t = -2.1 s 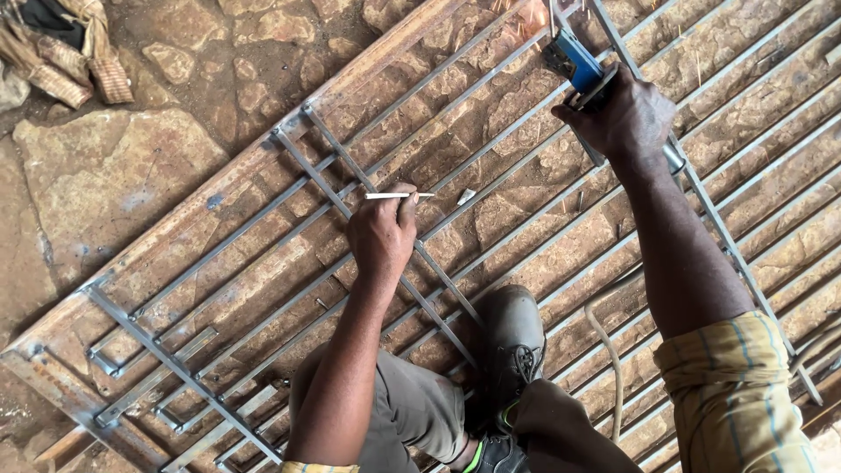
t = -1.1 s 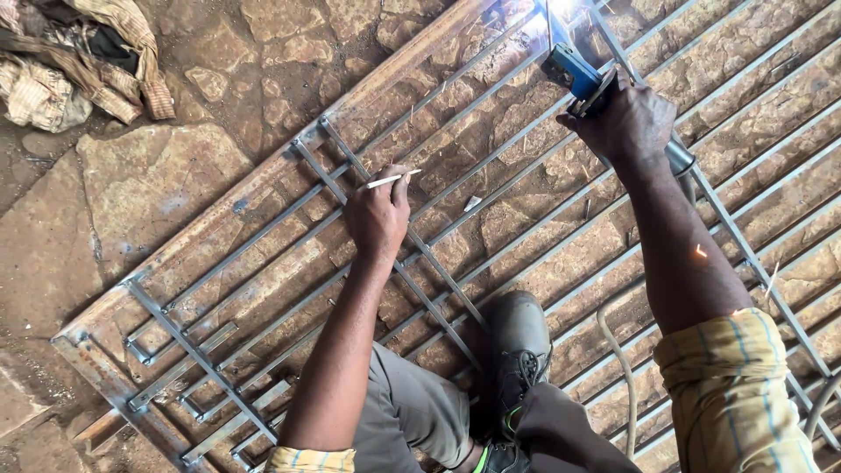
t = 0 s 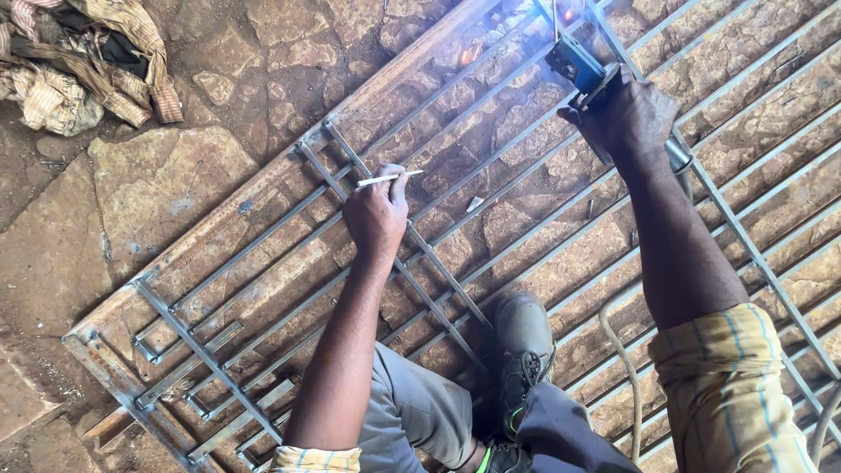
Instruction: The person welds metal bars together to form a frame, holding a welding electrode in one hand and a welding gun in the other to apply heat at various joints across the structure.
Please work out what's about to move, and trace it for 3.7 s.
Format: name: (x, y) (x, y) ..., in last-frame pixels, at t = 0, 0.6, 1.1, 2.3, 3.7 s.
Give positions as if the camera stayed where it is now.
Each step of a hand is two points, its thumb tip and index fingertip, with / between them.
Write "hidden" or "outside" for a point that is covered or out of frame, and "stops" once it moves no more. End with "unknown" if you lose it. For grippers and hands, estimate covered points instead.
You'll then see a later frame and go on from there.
blue and black welding electrode holder: (608, 97) (608, 86) (603, 88) (594, 93) (764, 345)
long pale welding rod: (389, 177) (386, 179) (386, 180) (386, 180) (553, 253)
left hand: (402, 173)/(399, 170) (396, 180)/(396, 174) (396, 179)/(396, 174) (398, 179)/(397, 176) (545, 258)/(552, 244)
right hand: (557, 118)/(614, 85) (567, 89)/(590, 91) (571, 80)/(598, 92) (571, 78)/(605, 90) outside/(770, 281)

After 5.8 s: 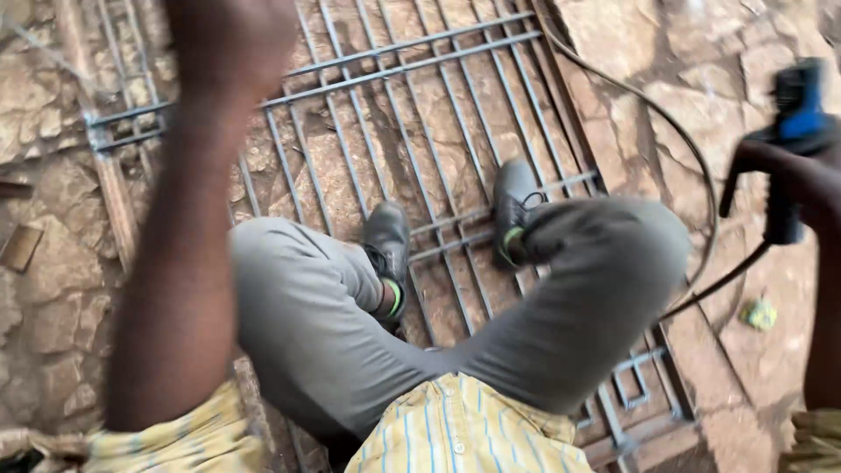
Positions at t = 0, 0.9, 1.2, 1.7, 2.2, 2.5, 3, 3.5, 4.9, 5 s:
blue and black welding electrode holder: (794, 147) (595, 74) (594, 81) (589, 82) (592, 82) (590, 81) (590, 81) (590, 82) (600, 81) (600, 83)
long pale welding rod: hidden (358, 18) (358, 23) (352, 25) (349, 27) (347, 28) stops
left hand: outside (383, 9)/(396, 4) (382, 17)/(394, 12) (378, 19)/(391, 13) (371, 21)/(386, 17) (373, 21)/(384, 19) (369, 22)/(384, 17) (371, 28)/(384, 18) (366, 22)/(380, 16) (364, 25)/(379, 17)
right hand: (728, 147)/(739, 148) (565, 96)/(581, 65) (565, 103)/(581, 72) (559, 105)/(577, 75) (561, 105)/(579, 70) (559, 105)/(578, 71) (560, 105)/(578, 72) (560, 105)/(579, 73) (568, 99)/(590, 69) (569, 102)/(592, 73)

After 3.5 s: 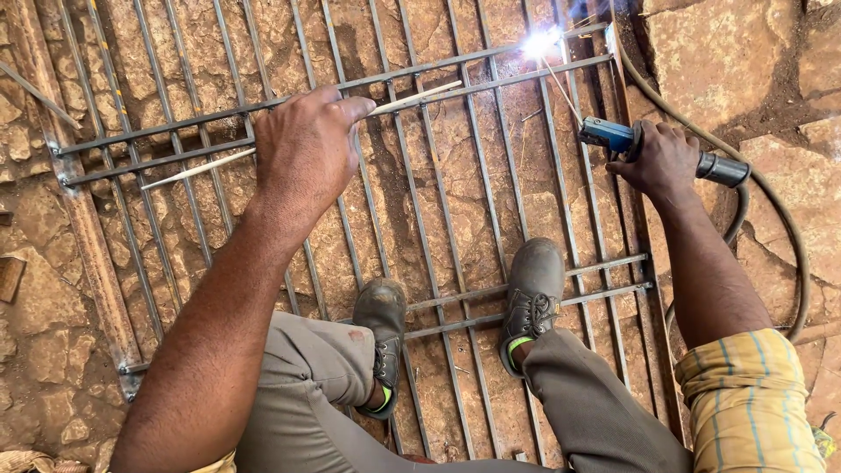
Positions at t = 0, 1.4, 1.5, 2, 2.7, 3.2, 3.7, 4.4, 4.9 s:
blue and black welding electrode holder: (656, 150) (669, 151) (670, 152) (665, 150) (663, 149) (661, 149) (658, 147) (655, 156) (662, 177)
long pale welding rod: (302, 135) (300, 136) (300, 136) (298, 137) (297, 137) (299, 137) (299, 139) (320, 132) (318, 134)
left hand: (340, 125)/(360, 109) (333, 118)/(355, 107) (331, 122)/(353, 108) (333, 126)/(352, 107) (334, 132)/(352, 107) (337, 127)/(353, 105) (336, 124)/(351, 106) (357, 114)/(362, 109) (354, 118)/(364, 108)
right hand: (609, 172)/(643, 132) (620, 167)/(660, 129) (621, 169)/(662, 134) (613, 167)/(658, 132) (611, 167)/(656, 125) (610, 165)/(653, 127) (606, 164)/(649, 128) (609, 173)/(642, 139) (614, 199)/(645, 157)

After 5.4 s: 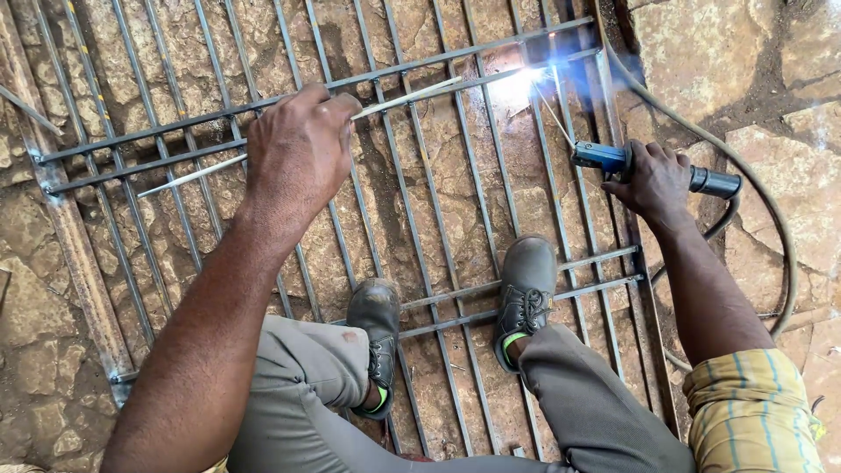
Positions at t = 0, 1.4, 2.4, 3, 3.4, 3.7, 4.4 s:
blue and black welding electrode holder: (649, 168) (650, 166) (660, 166) (654, 162) (663, 166) (666, 165) (674, 171)
long pale welding rod: (300, 137) (299, 139) (301, 142) (300, 151) (298, 148) (298, 147) (286, 149)
left hand: (341, 121)/(348, 111) (336, 133)/(344, 117) (336, 126)/(345, 112) (352, 148)/(358, 113) (342, 139)/(349, 113) (337, 138)/(349, 112) (333, 132)/(341, 112)
right hand: (603, 190)/(631, 152) (603, 188)/(633, 152) (611, 184)/(641, 153) (617, 169)/(645, 150) (619, 174)/(650, 141) (621, 179)/(651, 149) (623, 182)/(666, 154)

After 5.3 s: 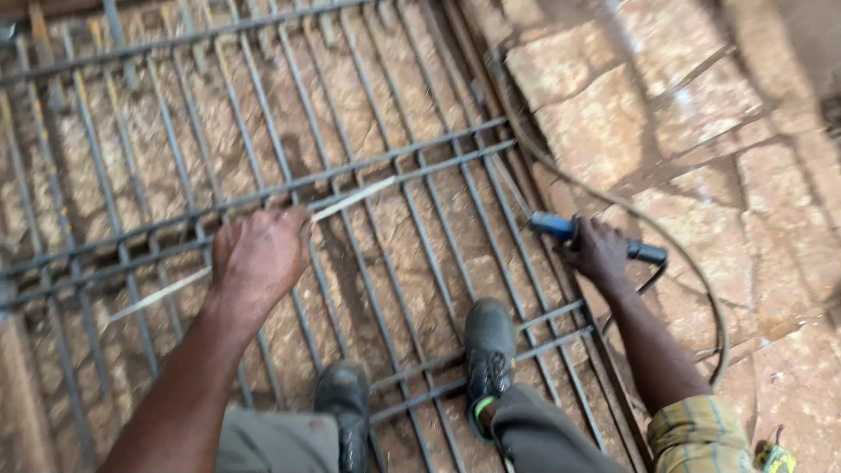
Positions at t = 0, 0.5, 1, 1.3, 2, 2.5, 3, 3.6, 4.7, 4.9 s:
blue and black welding electrode holder: (594, 239) (588, 237) (589, 236) (586, 233) stops
long pale welding rod: (255, 248) (253, 253) (250, 266) (249, 272) (270, 267) (256, 278) (233, 283) stops
left hand: (309, 225)/(298, 220) (311, 234)/(299, 232) (272, 247)/(286, 241) (274, 249)/(286, 240) (315, 242)/(313, 252) (291, 246)/(291, 252) (279, 256)/(287, 253) (289, 258)/(287, 255) stops

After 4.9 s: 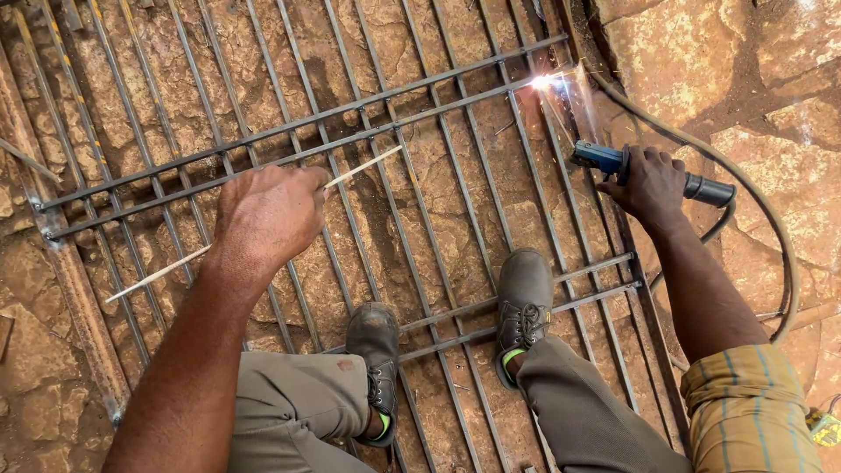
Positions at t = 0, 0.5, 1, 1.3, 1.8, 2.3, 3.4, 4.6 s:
blue and black welding electrode holder: (647, 173) (645, 172) (643, 171) (643, 169) (645, 155) (619, 144) (615, 128) (616, 132)
long pale welding rod: (255, 225) (256, 225) (256, 225) (254, 222) (268, 194) stops
left hand: (315, 198)/(314, 195) (312, 202)/(320, 192) (319, 203)/(319, 191) (316, 198)/(317, 188) (293, 177)/(309, 145) (304, 178)/(314, 145) stops
right hand: (597, 191)/(632, 162) (597, 190)/(631, 161) (593, 188)/(629, 160) (595, 186)/(631, 152) (603, 171)/(634, 134) (582, 153)/(614, 131) (580, 142)/(613, 115) (583, 146)/(614, 116)

